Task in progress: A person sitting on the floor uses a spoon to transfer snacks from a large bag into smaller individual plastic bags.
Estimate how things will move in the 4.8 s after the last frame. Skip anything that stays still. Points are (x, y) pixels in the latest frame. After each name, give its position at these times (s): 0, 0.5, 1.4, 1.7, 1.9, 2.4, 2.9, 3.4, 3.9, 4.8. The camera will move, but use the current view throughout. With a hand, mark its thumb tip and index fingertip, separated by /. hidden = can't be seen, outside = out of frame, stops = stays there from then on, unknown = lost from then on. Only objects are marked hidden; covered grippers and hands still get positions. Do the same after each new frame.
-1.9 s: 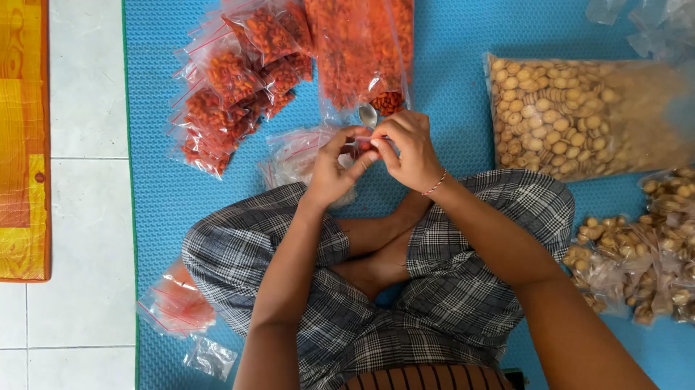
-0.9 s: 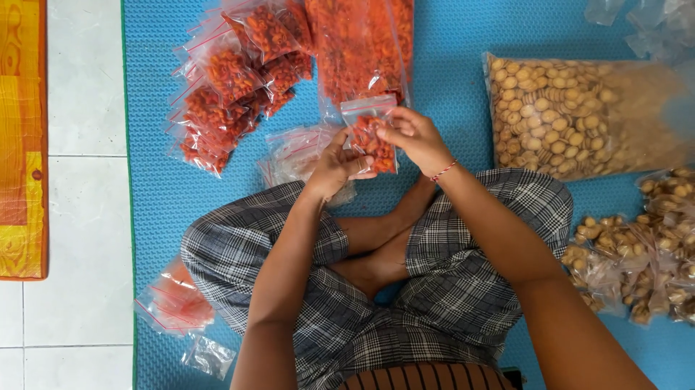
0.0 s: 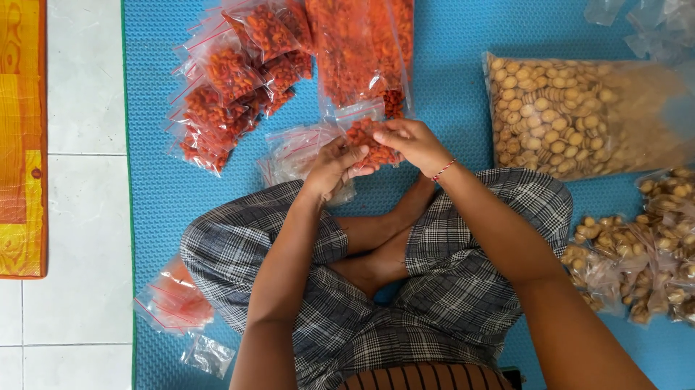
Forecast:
small zip bag filled with red snacks: (369, 139) (278, 112) (280, 153) (298, 94) (302, 85) (298, 100) stops
small clear zip bag: hidden hidden hidden hidden hidden hidden (326, 153) (355, 139) (370, 158) (361, 157)
left hand: (365, 150)/(362, 138) (301, 119)/(284, 100) (284, 153)/(275, 137) (298, 108)/(285, 96) (298, 108)/(274, 94) (306, 149)/(296, 143) (314, 152)/(314, 154) (363, 151)/(352, 153) (386, 185)/(362, 124) (374, 181)/(361, 144)
right hand: (378, 135)/(380, 128) (374, 136)/(372, 128) (375, 142)/(372, 129) (374, 146)/(374, 131) (366, 154)/(365, 140) (359, 165)/(359, 152) (370, 165)/(366, 149) (365, 140)/(370, 126) (370, 154)/(371, 148) (371, 156)/(372, 147)

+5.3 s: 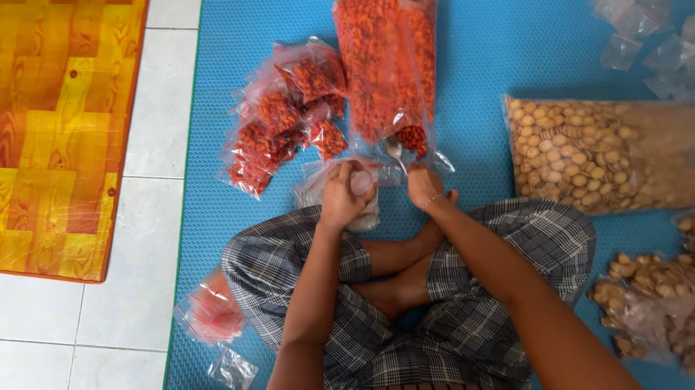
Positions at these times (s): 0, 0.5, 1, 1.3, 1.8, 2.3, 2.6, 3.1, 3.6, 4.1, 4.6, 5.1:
metal spoon: (400, 158) (400, 159) (404, 166) (405, 165) (403, 167) (390, 173) (379, 189) (409, 160) (380, 156) (377, 159) (379, 174) (388, 146)
left hand: (374, 188)/(360, 169) (374, 203)/(359, 184) (379, 205)/(364, 189) (380, 207)/(366, 190) (377, 204)/(363, 186) (373, 195)/(353, 176) stops
right hand: (411, 181)/(415, 170) (404, 184)/(412, 175) (410, 184)/(425, 173) (406, 182)/(407, 172) (407, 185)/(406, 175) (407, 194)/(403, 182) (400, 204)/(387, 196) (422, 177)/(418, 168) (399, 173)/(389, 164) (397, 173)/(388, 164) (404, 182)/(391, 177) (400, 155)/(397, 152)

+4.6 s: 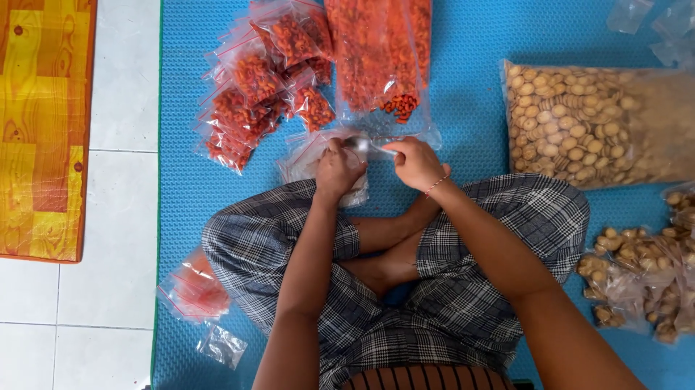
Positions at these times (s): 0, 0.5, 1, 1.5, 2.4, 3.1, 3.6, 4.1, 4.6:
metal spoon: (372, 147) (383, 116) (392, 119) (374, 153) (373, 123) (388, 127) (409, 150) (402, 135) (396, 142)
left hand: (365, 165)/(343, 148) (366, 166)/(343, 148) (368, 164)/(345, 146) (369, 165)/(346, 146) (372, 167)/(346, 143) (372, 163)/(347, 145) (372, 170)/(351, 150) (374, 179)/(358, 151) (374, 175)/(356, 147)
right hand: (397, 155)/(384, 150) (393, 127)/(390, 123) (413, 133)/(405, 126) (398, 157)/(388, 153) (393, 129)/(385, 129) (409, 138)/(402, 130) (423, 163)/(420, 163) (410, 149)/(408, 145) (410, 159)/(405, 154)

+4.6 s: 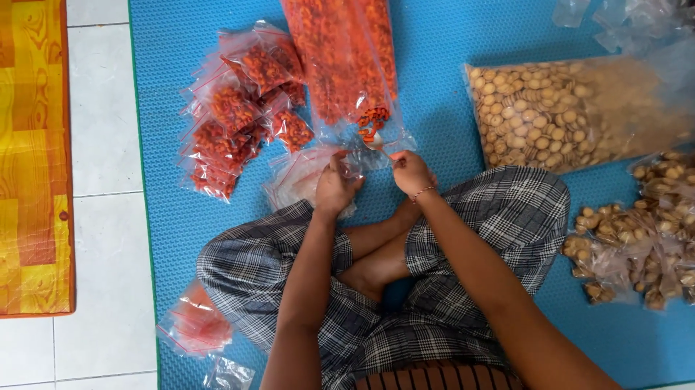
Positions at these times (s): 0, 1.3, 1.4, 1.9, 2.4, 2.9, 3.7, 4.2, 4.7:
metal spoon: (381, 149) (396, 143) (394, 147) (378, 158) (380, 135) (384, 138) (360, 169) (398, 155) (373, 147)
right hand: (397, 165)/(391, 160) (405, 160)/(407, 151) (412, 159)/(408, 154) (398, 161)/(396, 161) (393, 147)/(393, 145) (401, 149)/(397, 143) (370, 173)/(364, 168) (412, 166)/(409, 162) (392, 158)/(390, 152)

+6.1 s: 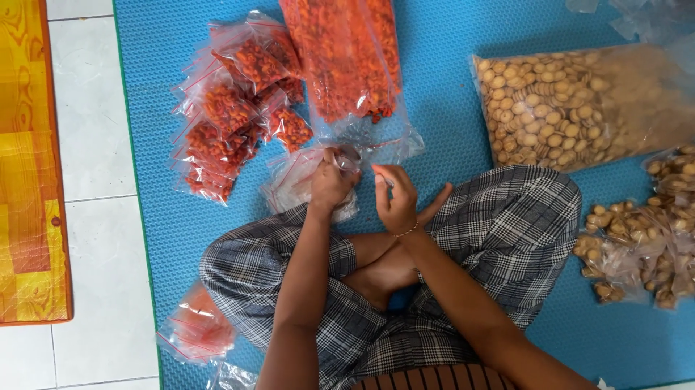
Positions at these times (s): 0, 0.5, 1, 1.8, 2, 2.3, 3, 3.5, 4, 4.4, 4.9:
metal spoon: (378, 146) hidden hidden (409, 149) (397, 145) (396, 146) (385, 157) (407, 144) (389, 150) (389, 150) (392, 140)
right hand: (377, 173)/(371, 163) (366, 71)/(363, 53) (364, 84)/(360, 75) (421, 156)/(419, 152) (415, 154)/(411, 148) (420, 156)/(414, 151) (418, 153)/(409, 152) (425, 146)/(421, 144) (413, 152)/(408, 150) (414, 155)/(407, 151) (432, 130)/(422, 132)

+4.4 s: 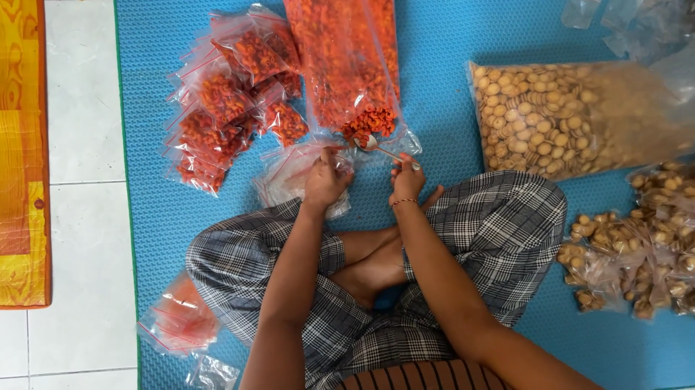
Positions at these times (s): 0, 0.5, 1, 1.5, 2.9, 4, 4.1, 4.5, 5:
metal spoon: (386, 153) (390, 141) (377, 148) (369, 146) (378, 138) (388, 136) (388, 136) (385, 136) (374, 148)
right hand: (410, 159)/(403, 154) (429, 135)/(419, 135) (398, 147)/(393, 146) (397, 145)/(391, 146) (409, 128)/(402, 130) (418, 141)/(410, 140) (416, 141)/(409, 139) (414, 141)/(406, 138) (404, 141)/(396, 141)

